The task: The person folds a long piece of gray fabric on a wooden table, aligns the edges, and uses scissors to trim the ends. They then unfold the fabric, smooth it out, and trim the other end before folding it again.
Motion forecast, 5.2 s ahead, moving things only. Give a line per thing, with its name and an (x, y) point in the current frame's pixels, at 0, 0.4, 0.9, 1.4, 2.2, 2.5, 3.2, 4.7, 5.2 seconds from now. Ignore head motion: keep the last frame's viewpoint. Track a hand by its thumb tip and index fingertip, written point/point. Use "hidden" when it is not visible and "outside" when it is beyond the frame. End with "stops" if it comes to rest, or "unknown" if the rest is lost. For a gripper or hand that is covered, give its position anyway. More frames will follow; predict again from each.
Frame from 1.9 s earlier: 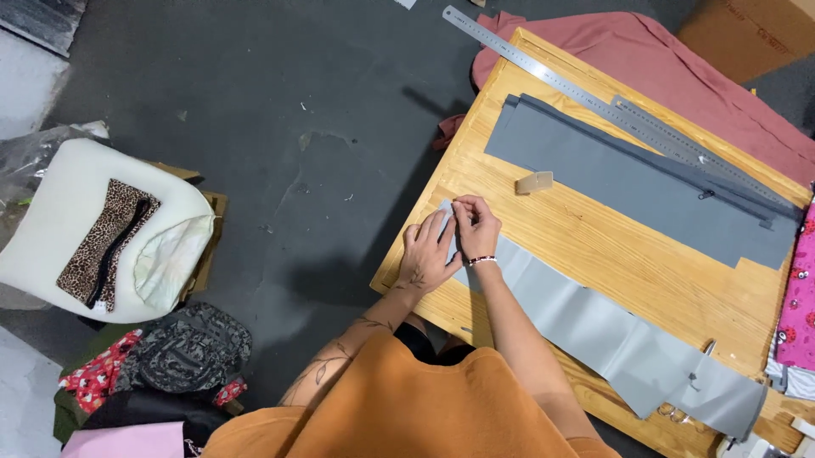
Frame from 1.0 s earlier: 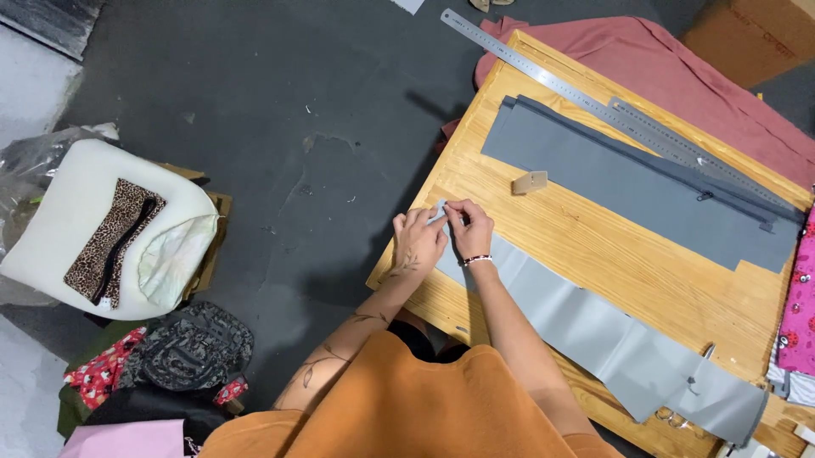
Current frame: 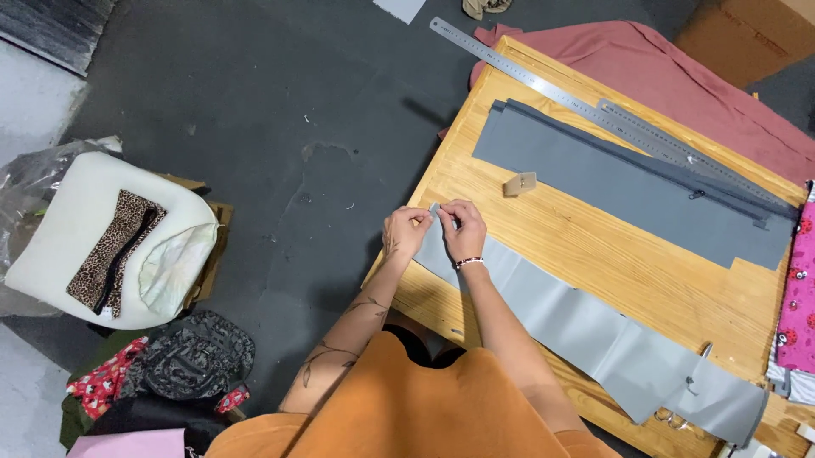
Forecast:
light gray fabric strip: (588, 331) (587, 331) (586, 329) (585, 327) (594, 337) (664, 388) (725, 430) outside outside
metal scissors: (675, 415) (675, 415) (675, 415) (675, 415) (675, 415) (675, 415) outside outside outside
left hand: (430, 219)/(429, 216) (427, 222)/(427, 214) (424, 222)/(427, 212) (423, 220)/(428, 214) (465, 256)/(472, 230) (553, 330)/(572, 311) (702, 376)/(704, 368) outside outside
right hand: (437, 209)/(440, 207) (439, 206)/(440, 205) (439, 204)/(440, 206) (435, 210)/(437, 212) (686, 367)/(692, 366) (657, 409)/(673, 412) outside outside outside

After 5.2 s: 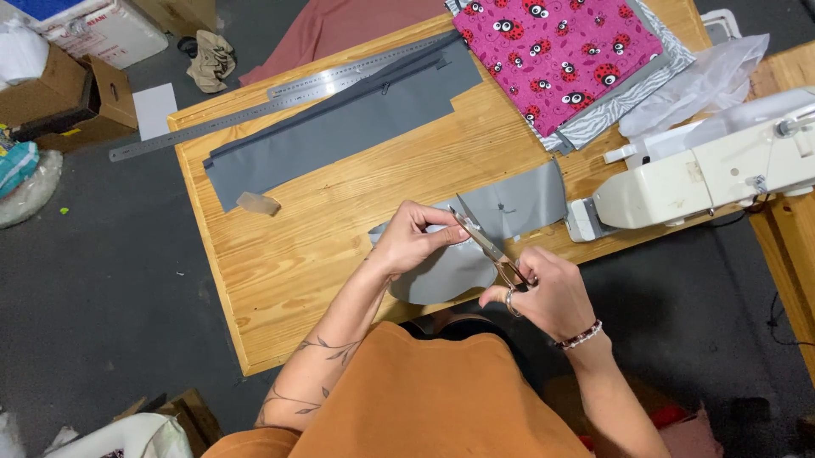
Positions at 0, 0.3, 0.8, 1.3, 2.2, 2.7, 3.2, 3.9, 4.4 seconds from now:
light gray fabric strip: (458, 262) (458, 261) (453, 251) (389, 253) (385, 251) (407, 249) (394, 251) (421, 236) (367, 256)
metal scissors: (494, 252) (491, 248) (510, 202) (445, 178) (445, 164) (448, 154) stops
left hand: (469, 237)/(472, 231) (472, 239)/(475, 232) (449, 234)/(456, 216) (329, 269)/(334, 271) (224, 310)/(218, 303) (260, 296)/(245, 296) (256, 289)/(238, 289) (310, 263)/(307, 253) (273, 279)/(268, 275)
right hand: (478, 296)/(527, 286) (475, 292)/(524, 285) (484, 230)/(496, 245) (447, 203)/(464, 204) (461, 183)/(470, 178) (485, 168)/(481, 159) (486, 248)/(515, 233) (356, 281)/(347, 248) (466, 228)/(493, 196)

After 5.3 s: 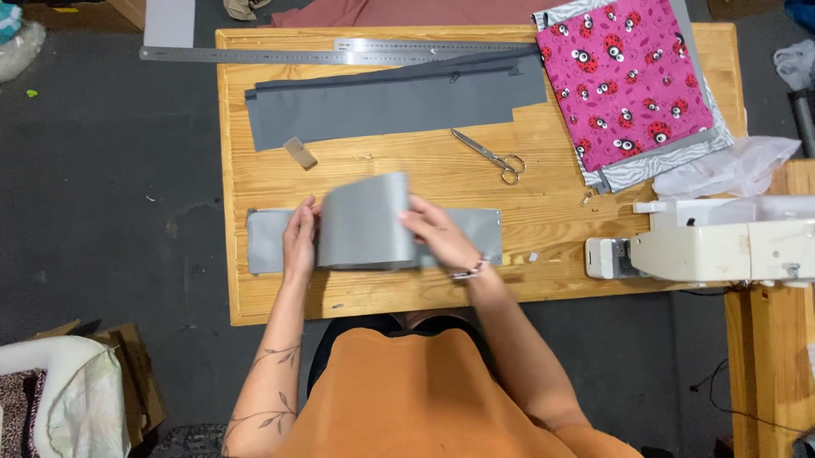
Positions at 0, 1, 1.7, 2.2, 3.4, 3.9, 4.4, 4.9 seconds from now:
light gray fabric strip: (367, 226) (380, 240) (419, 248) (547, 341) outside outside outside outside
left hand: (305, 207)/(312, 198) (271, 246)/(244, 235) (332, 252)/(322, 247) (538, 344)/(528, 326) outside outside outside (751, 453)/(749, 451)
right hand: (393, 215)/(391, 197) (488, 239)/(500, 236) (528, 259)/(534, 250) (602, 385)/(609, 381) outside outside outside outside

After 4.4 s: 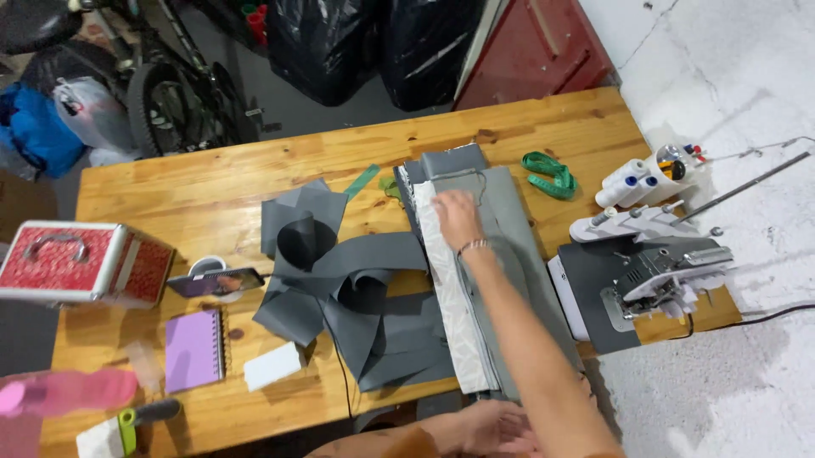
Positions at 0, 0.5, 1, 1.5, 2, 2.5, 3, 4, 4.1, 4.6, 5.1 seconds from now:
left hand: (527, 412)/(533, 424) outside outside outside outside outside outside outside outside outside outside
right hand: (440, 208)/(433, 205) outside outside outside outside outside outside outside outside outside outside

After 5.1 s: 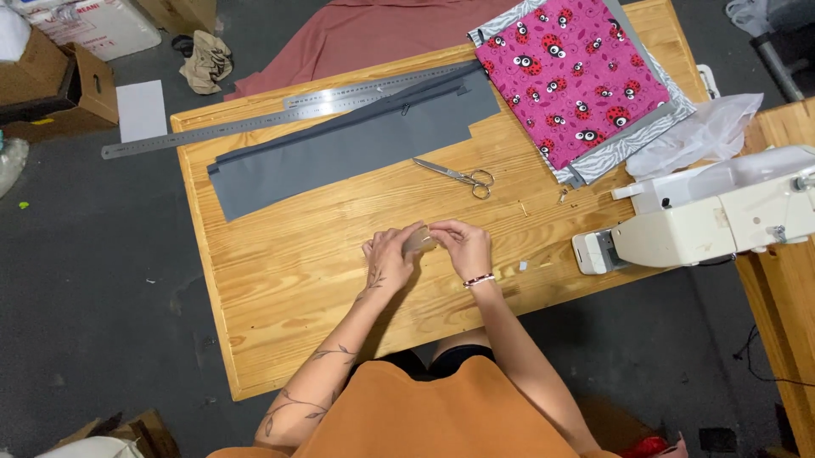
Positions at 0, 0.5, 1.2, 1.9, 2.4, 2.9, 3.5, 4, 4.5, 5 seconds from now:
small translucent pin container: (418, 239) (391, 253) (397, 262) (368, 267) (342, 280) (366, 262) (404, 266) (399, 273) (403, 262) (409, 264)
left hand: (416, 256)/(421, 226) (402, 264)/(401, 237) (410, 271)/(407, 247) (382, 271)/(374, 247) (357, 280)/(343, 258) (383, 269)/(375, 245) (402, 281)/(408, 258) (387, 278)/(402, 263) (401, 280)/(409, 250) (412, 280)/(417, 250)
right hand: (434, 233)/(432, 222) (525, 198)/(532, 189) (537, 193)/(536, 178) (393, 221)/(393, 211) (336, 218)/(341, 212) (492, 206)/(495, 203) (456, 240)/(459, 230) (407, 277)/(407, 262) (416, 264)/(423, 249) (427, 263)/(431, 251)

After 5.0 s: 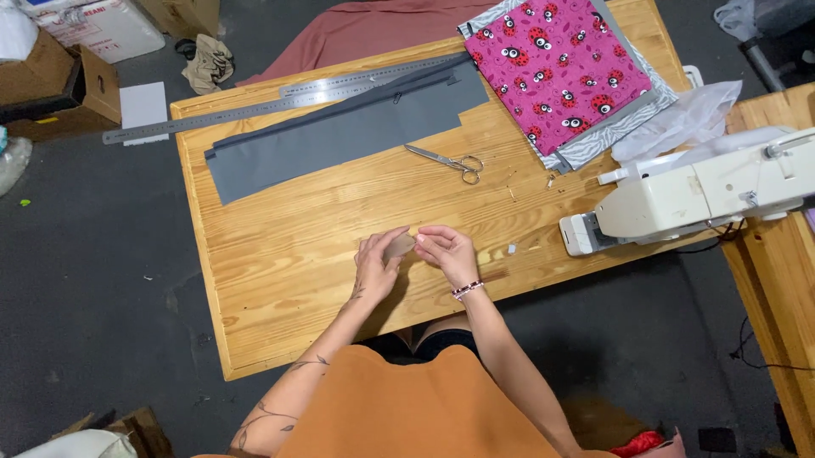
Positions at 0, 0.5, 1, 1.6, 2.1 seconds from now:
small translucent pin container: (400, 244) (393, 251) (406, 243) (520, 134) (507, 135)
left hand: (402, 258)/(407, 227) (412, 258)/(407, 234) (423, 249)/(416, 232) (406, 231)/(400, 202) (378, 190)/(360, 162)
right hand: (417, 239)/(421, 229) (527, 197)/(537, 194) (479, 215)/(491, 200) (497, 133)/(519, 120) (538, 188)/(551, 179)

